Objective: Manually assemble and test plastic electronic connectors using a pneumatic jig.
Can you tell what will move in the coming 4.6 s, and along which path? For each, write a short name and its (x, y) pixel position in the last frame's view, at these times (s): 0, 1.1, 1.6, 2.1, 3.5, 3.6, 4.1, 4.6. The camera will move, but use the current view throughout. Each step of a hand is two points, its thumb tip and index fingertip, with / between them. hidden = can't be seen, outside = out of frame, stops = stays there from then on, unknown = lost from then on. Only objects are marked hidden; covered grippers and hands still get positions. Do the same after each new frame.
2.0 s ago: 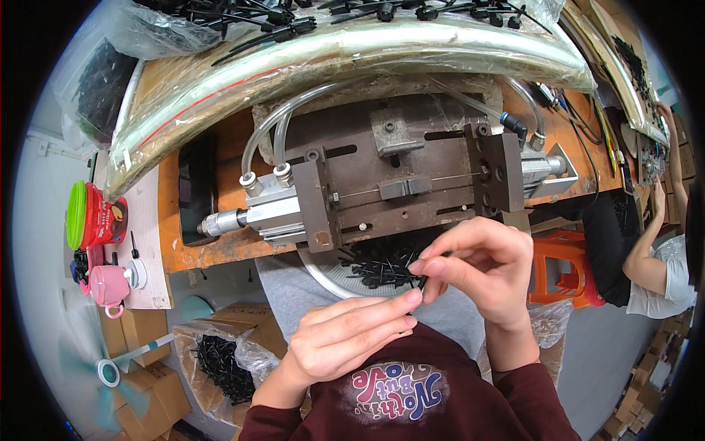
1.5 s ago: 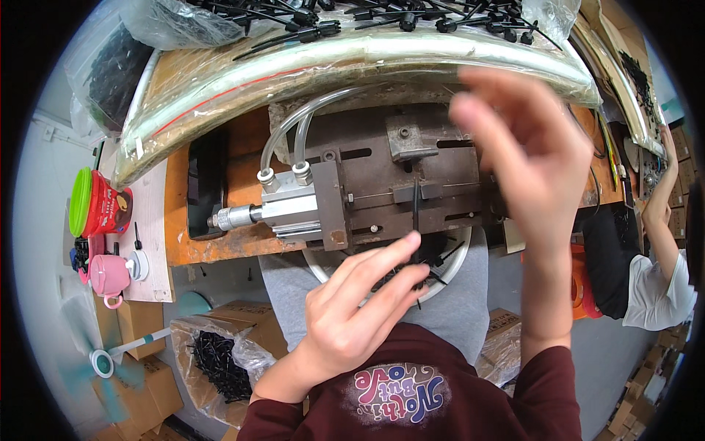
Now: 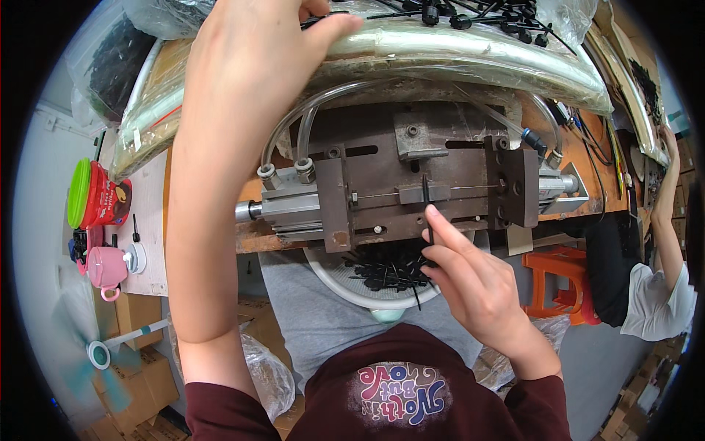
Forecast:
black plastic stem connector: (322, 19) (425, 197) (426, 188) hidden hidden hidden hidden hidden
black plastic stem connector: hidden (423, 10) (470, 94) (426, 187) hidden hidden hidden hidden
black plastic stem connector: hidden hidden hidden hidden (476, 130) (476, 177) (425, 183) (426, 208)
left hand: (349, 31)/(313, 24) (427, 270)/(433, 247) (425, 261)/(429, 235) (341, 24)/(303, 17) (423, 260)/(428, 234) (427, 266)/(431, 236) (408, 16)/(410, 5) (381, 10)/(384, 1)
right hand: (433, 266)/(437, 250) (434, 16)/(440, 6) (476, 150)/(480, 118) (438, 260)/(440, 243) (468, 202)/(483, 159) (470, 233)/(480, 206) (432, 255)/(434, 242) (443, 249)/(454, 218)

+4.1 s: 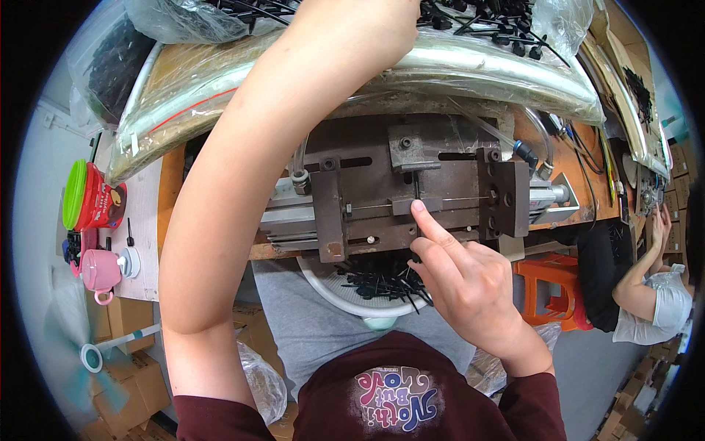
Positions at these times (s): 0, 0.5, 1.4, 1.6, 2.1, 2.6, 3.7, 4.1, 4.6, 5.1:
black plastic stem connector: (418, 194) (418, 219) hidden hidden hidden hidden hidden hidden hidden hidden
black plastic stem connector: hidden (409, 26) (426, 209) (418, 206) (416, 193) (418, 202) hidden hidden hidden hidden
black plastic stem connector: hidden hidden (367, 23) (397, 29) (381, 22) outside (427, 221) (418, 201) (417, 219) hidden
black plastic stem connector: hidden hidden hidden hidden hidden hidden (369, 259) (361, 267) (383, 262) (419, 203)
black plastic stem connector: hidden hidden hidden hidden hidden hidden (355, 275) (347, 282) (369, 284) (352, 287)
left hand: (406, 29)/(408, 18) (379, 23)/(382, 13) (429, 289)/(435, 260) (427, 277)/(427, 253) (422, 264)/(420, 247) (439, 284)/(435, 240) (378, 278)/(395, 258) (338, 290)/(395, 264) (388, 292)/(412, 272) (389, 304)/(385, 244)
right hand: (424, 265)/(426, 252) (434, 259)/(445, 229) (403, 23)/(375, 6) (417, 21)/(393, 8) (407, 19)/(386, 11) outside (429, 286)/(433, 263) (434, 271)/(428, 253) (412, 322)/(401, 309) (435, 273)/(430, 255)

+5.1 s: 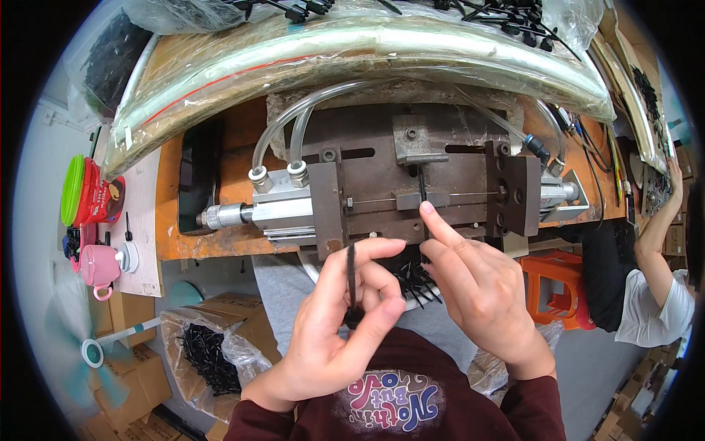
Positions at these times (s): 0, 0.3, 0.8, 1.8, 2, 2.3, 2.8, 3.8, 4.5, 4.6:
black plastic stem connector: (352, 287) (374, 255) (406, 206) (425, 187) (425, 186) (436, 251) hidden hidden hidden hidden
bunch of black plastic connectors: hidden hidden hidden outside outside outside (486, 213) (509, 258) (509, 264) (511, 267)
left hand: (391, 305)/(388, 241) (367, 315)/(371, 217) (405, 289)/(407, 262) (424, 262)/(424, 242) (424, 263)/(426, 243) (440, 319)/(438, 287) (416, 290)/(429, 246) (426, 269)/(432, 243) (418, 262)/(421, 243) (418, 262)/(421, 243)
right hand: (440, 272)/(435, 253) (438, 270)/(434, 250) outside (411, 9)/outside outside outside (491, 204)/(469, 200) (480, 270)/(487, 249) (482, 261)/(492, 239) (481, 263)/(490, 244)

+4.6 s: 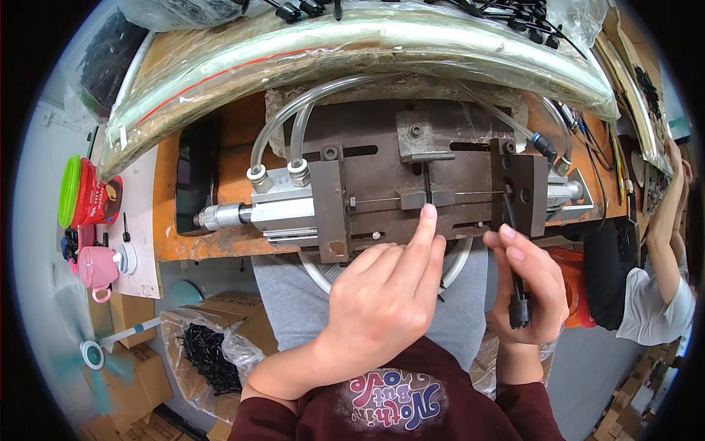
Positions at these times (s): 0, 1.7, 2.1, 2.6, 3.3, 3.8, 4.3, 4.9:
black plastic stem connector: hidden (399, 242) (412, 261) (438, 293) (452, 301) (444, 302) (442, 298) (454, 289)
left hand: (422, 262)/(425, 242) (400, 309)/(400, 282) (402, 327)/(408, 306) (416, 344)/(427, 328) (421, 358)/(427, 340) (418, 356)/(422, 338) (417, 358)/(423, 335) (423, 346)/(432, 326)
right hand: (487, 264)/(497, 244) (438, 265)/(436, 251) (429, 267)/(434, 247) (456, 243)/(433, 252) (485, 246)/(452, 260) (467, 261)/(442, 267) (452, 275)/(442, 266) (453, 280)/(468, 262)

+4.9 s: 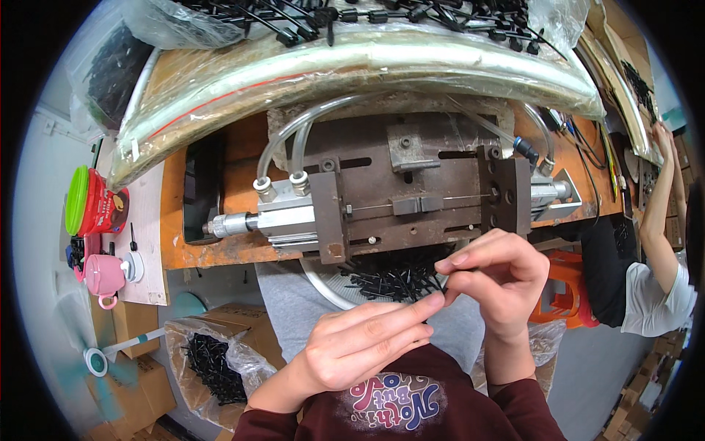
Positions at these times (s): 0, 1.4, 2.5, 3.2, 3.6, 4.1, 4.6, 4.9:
black plastic stem connector: (445, 287) (421, 194) hidden hidden hidden hidden hidden hidden
bunch of black plastic connectors: hidden outside outside (423, 19) outside (511, 110) (496, 225) (488, 257)
black plastic stem connector: hidden hidden hidden hidden hidden hidden (457, 311) (451, 334)
left hand: (419, 343)/(427, 323) (424, 261)/(422, 245) (448, 317)/(451, 279) (445, 315)/(448, 270) (438, 302)/(437, 258) (416, 111)/(411, 61) (427, 303)/(442, 261) (423, 348)/(433, 307)
right hand: (443, 278)/(456, 260) (426, 0)/outside outside (432, 10)/outside outside (490, 122)/(465, 105) (486, 248)/(466, 233) (489, 279)/(469, 269)

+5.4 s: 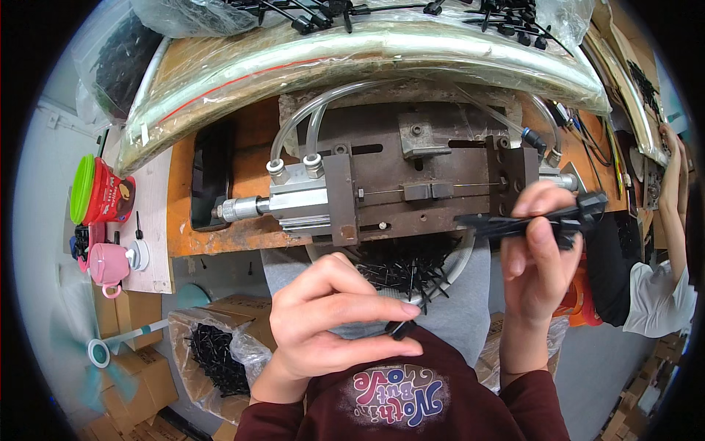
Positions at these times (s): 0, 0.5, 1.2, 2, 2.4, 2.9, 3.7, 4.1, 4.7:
bunch of black plastic connectors: (536, 224) (552, 246) (507, 265) (522, 260) (551, 263) hidden hidden hidden (502, 254)
black plastic stem connector: (403, 323) (430, 192) (431, 206) hidden hidden hidden hidden hidden hidden
black plastic stem connector: hidden hidden (482, 271) (430, 195) (448, 180) hidden hidden hidden hidden
left hand: (414, 340)/(409, 304) (434, 252)/(431, 235) (461, 315)/(468, 258) (427, 262)/(436, 233) (441, 255)/(437, 236) (461, 269)/(455, 256) (460, 278)/(446, 239) (466, 285)/(453, 253) (426, 306)/(423, 281)
right hand: (540, 225)/(531, 207) (525, 234)/(547, 223) (477, 256)/(487, 241) (488, 243)/(525, 236) (534, 240)/(550, 231) (531, 211)/(538, 190) (414, 289)/(431, 211) (414, 318)/(433, 231) (481, 256)/(496, 254)

